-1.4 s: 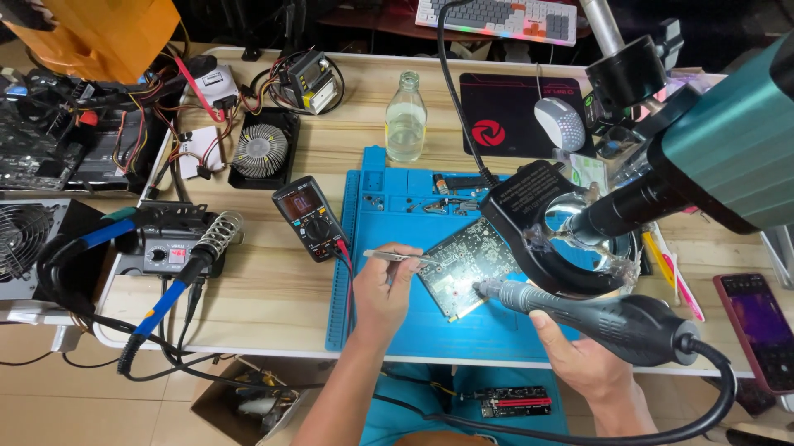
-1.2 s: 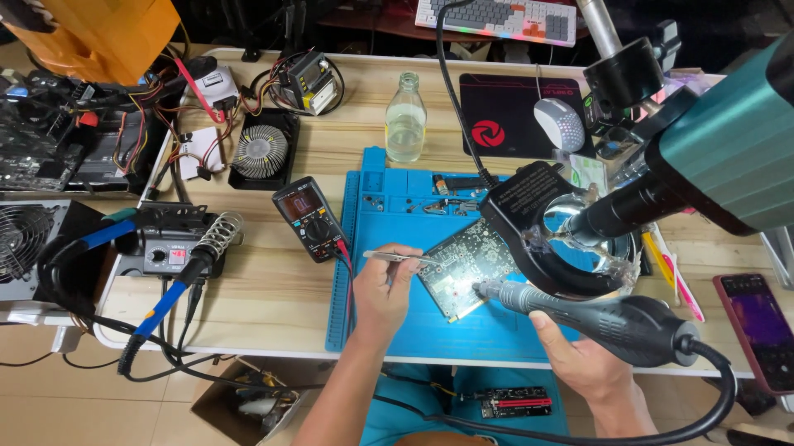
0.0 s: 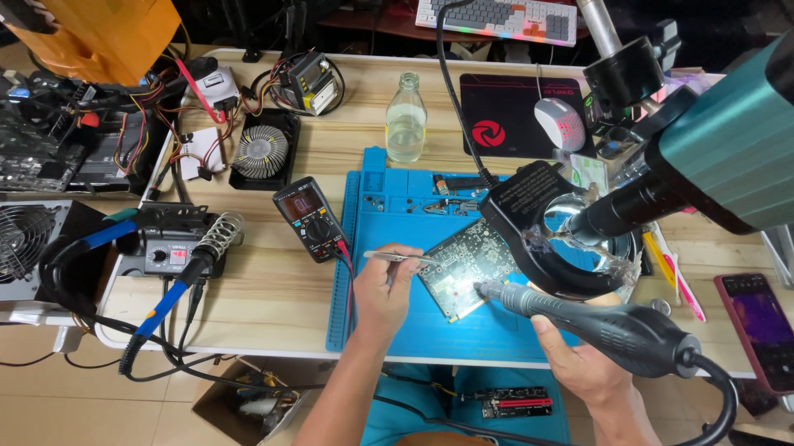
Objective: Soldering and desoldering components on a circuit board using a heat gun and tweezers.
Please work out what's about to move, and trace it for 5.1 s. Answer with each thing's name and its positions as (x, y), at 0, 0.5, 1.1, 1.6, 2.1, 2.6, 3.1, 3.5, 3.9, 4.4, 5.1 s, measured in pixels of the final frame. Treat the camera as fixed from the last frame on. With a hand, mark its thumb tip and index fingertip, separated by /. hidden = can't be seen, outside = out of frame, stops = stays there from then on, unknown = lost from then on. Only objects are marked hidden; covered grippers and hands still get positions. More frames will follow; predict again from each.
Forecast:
right hand: (538, 320)/(564, 309) (538, 319)/(562, 304) (537, 317)/(565, 296) (532, 298)/(575, 278) (536, 317)/(560, 288) (538, 319)/(565, 299) (536, 318)/(567, 302) (537, 320)/(567, 300) (536, 319)/(564, 303) (536, 320)/(557, 305) (537, 321)/(561, 313)

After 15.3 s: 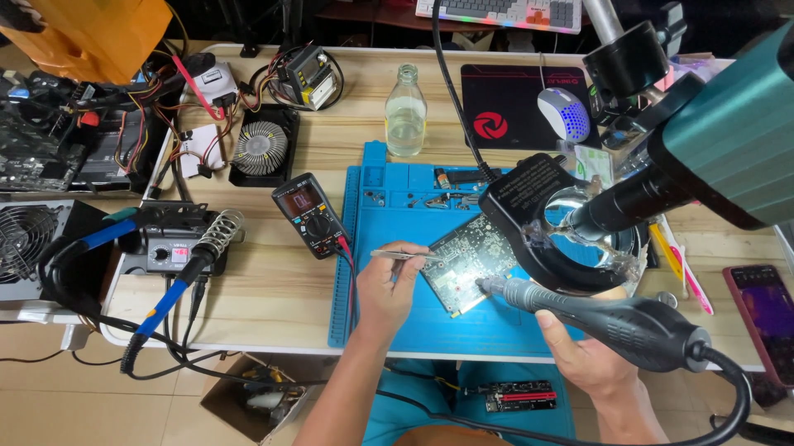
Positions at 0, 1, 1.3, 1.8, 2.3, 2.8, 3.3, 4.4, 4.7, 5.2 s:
metal tweezers: (403, 255) (403, 256) (404, 255) (405, 255) (405, 255) (405, 255) (420, 261) (457, 286) stops
left hand: (420, 258)/(422, 251) (420, 258)/(423, 251) (420, 258)/(423, 251) (420, 259)/(422, 251) (420, 259)/(422, 252) (420, 258)/(423, 251) (434, 265)/(436, 257) (466, 289)/(466, 273) stops

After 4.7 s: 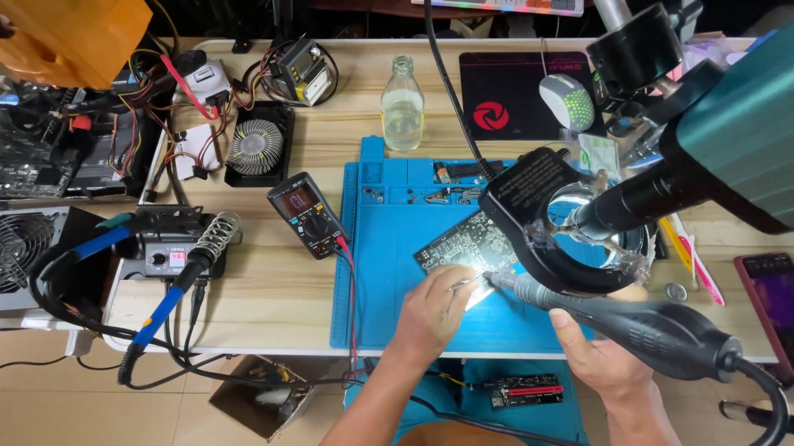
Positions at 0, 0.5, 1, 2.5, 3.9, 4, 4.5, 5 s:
black hot air gun: (627, 326) (622, 325) (621, 324) (621, 326) (691, 350) stops
metal tweezers: (460, 285) (460, 285) (459, 285) (459, 287) (391, 237) (385, 220) (370, 174) (372, 145)
left hand: (470, 286)/(470, 272) (472, 287)/(471, 273) (470, 286)/(470, 273) (468, 285)/(470, 274) (407, 237)/(403, 227) (400, 222)/(396, 212) (381, 180)/(376, 175) (377, 158)/(363, 153)
right hand: (556, 314)/(587, 302) (552, 314)/(579, 306) (552, 313)/(576, 301) (551, 314)/(572, 301) (630, 325)/(670, 313) (629, 328)/(671, 315) (629, 330)/(675, 317) (631, 329)/(678, 320)

